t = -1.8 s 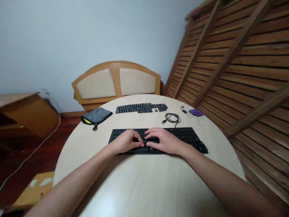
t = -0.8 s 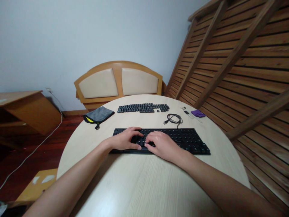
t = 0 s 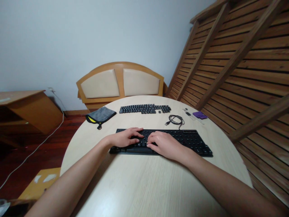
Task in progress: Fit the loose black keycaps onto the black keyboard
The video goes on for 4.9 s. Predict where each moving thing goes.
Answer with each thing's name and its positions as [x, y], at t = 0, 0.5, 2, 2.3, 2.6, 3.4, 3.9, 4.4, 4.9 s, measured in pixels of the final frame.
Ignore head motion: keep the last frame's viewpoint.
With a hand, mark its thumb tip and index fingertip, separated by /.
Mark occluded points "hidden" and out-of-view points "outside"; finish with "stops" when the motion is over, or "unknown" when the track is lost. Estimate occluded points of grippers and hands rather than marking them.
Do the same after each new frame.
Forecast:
small black keycap: hidden [145, 113] [152, 141] [151, 142] [151, 144] [152, 146] [152, 146] [151, 147] hidden
left hand: [139, 141]/[145, 138] [141, 146]/[144, 138] [144, 147]/[145, 138] stops
right hand: [148, 145]/[148, 147] [146, 118]/[145, 113] [153, 142]/[150, 140] [153, 143]/[149, 141] [152, 145]/[148, 143] [153, 146]/[153, 149] [154, 146]/[154, 150] [154, 145]/[153, 147] [147, 121]/[145, 115]

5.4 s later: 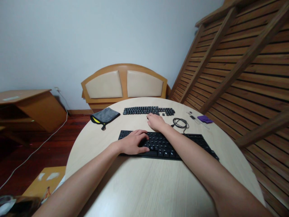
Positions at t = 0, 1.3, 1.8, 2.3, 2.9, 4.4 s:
black wired keyboard: [164, 145] [164, 145] [164, 145] [164, 145] [160, 148] [157, 149]
small black keycap: [148, 116] [159, 142] [158, 141] [158, 143] [154, 141] [156, 150]
left hand: [149, 150]/[149, 142] [159, 145]/[161, 144] [158, 143]/[160, 142] [157, 145]/[158, 143] [153, 143]/[156, 140] [155, 152]/[158, 151]
right hand: [149, 121]/[147, 118] [158, 144]/[163, 139] [159, 143]/[161, 137] [167, 145]/[164, 131] [171, 162]/[161, 137] [168, 166]/[158, 137]

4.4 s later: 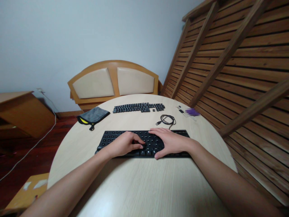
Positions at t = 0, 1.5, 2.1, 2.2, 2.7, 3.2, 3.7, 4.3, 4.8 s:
small black keycap: hidden hidden [142, 111] [142, 111] [142, 111] [144, 123] [146, 142] [146, 145] [146, 147]
left hand: [143, 147]/[146, 146] [141, 147]/[143, 150] [143, 161]/[147, 136] stops
right hand: [157, 160]/[148, 133] [156, 159]/[148, 133] [149, 132]/[149, 130] [148, 125]/[148, 123] [143, 113]/[142, 110] [145, 124]/[144, 122] [146, 142]/[144, 142] [148, 145]/[145, 144] [147, 148]/[145, 146]

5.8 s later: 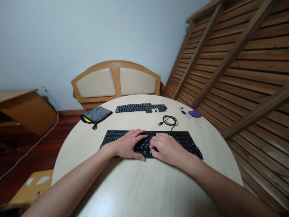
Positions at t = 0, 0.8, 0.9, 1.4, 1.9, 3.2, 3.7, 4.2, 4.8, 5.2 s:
black wired keyboard: [150, 144] [150, 144] [150, 144] [150, 144] [148, 145] [142, 146] stops
long black keycap: [149, 112] [149, 112] [149, 112] [148, 111] [149, 121] [148, 135] [148, 136] [149, 147] [150, 149] [150, 150]
left hand: [145, 163]/[148, 137] [145, 163]/[149, 136] [145, 163]/[149, 136] [145, 163]/[149, 136] [146, 161]/[149, 136] [145, 135]/[148, 135] [146, 137]/[148, 141] [147, 148]/[147, 148] [147, 151]/[148, 150] [146, 151]/[147, 151]
right hand: [152, 148]/[152, 151] [152, 134]/[151, 135] [152, 127]/[151, 126] [148, 115]/[148, 111] [152, 123]/[150, 121] [156, 164]/[149, 134] [152, 137]/[150, 137] [152, 147]/[151, 146] [154, 152]/[151, 150] [154, 151]/[152, 151]

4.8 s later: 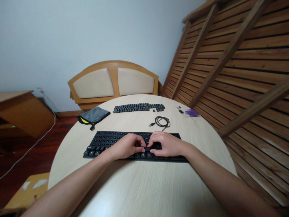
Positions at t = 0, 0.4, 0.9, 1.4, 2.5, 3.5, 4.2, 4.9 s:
black wired keyboard: [138, 146] [138, 146] [138, 146] [138, 146] [138, 146] [138, 146] [132, 146] [126, 144]
small black keycap: [154, 110] [154, 110] [154, 110] [154, 110] [154, 110] [154, 110] [152, 111] [150, 143]
left hand: [145, 151]/[145, 150] [144, 151]/[145, 151] [143, 149]/[144, 150] [142, 150]/[145, 150] [140, 149]/[142, 155] [154, 164]/[158, 141] [144, 166]/[150, 142] [142, 159]/[144, 140]
right hand: [152, 151]/[149, 150] [152, 151]/[149, 151] [151, 149]/[148, 150] [151, 151]/[149, 150] [151, 152]/[151, 154] [156, 126]/[154, 123] [153, 113]/[152, 112] [151, 144]/[148, 142]

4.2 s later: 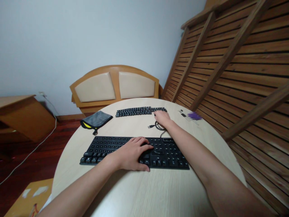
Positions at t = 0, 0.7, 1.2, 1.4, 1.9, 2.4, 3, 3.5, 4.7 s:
black wired keyboard: [136, 152] [130, 149] [130, 149] [130, 149] [130, 149] [130, 149] [130, 149] [130, 149] [126, 149]
small black keycap: [155, 115] [156, 149] [153, 151] [152, 151] stops
small black keycap: hidden hidden hidden hidden hidden hidden [161, 114] [160, 114] [174, 127]
left hand: [149, 172]/[155, 148] [147, 165]/[148, 145] [147, 166]/[148, 145] [147, 167]/[148, 145] [147, 167]/[148, 146] [147, 167]/[148, 145] [147, 167]/[148, 145] [148, 168]/[149, 145] [143, 164]/[144, 144]
right hand: [156, 116]/[155, 115] [155, 149]/[152, 147] [154, 152]/[150, 150] [153, 153]/[150, 151] [153, 154]/[152, 155] [155, 154]/[154, 156] [155, 146]/[154, 148] [161, 117]/[160, 113] [175, 128]/[173, 127]

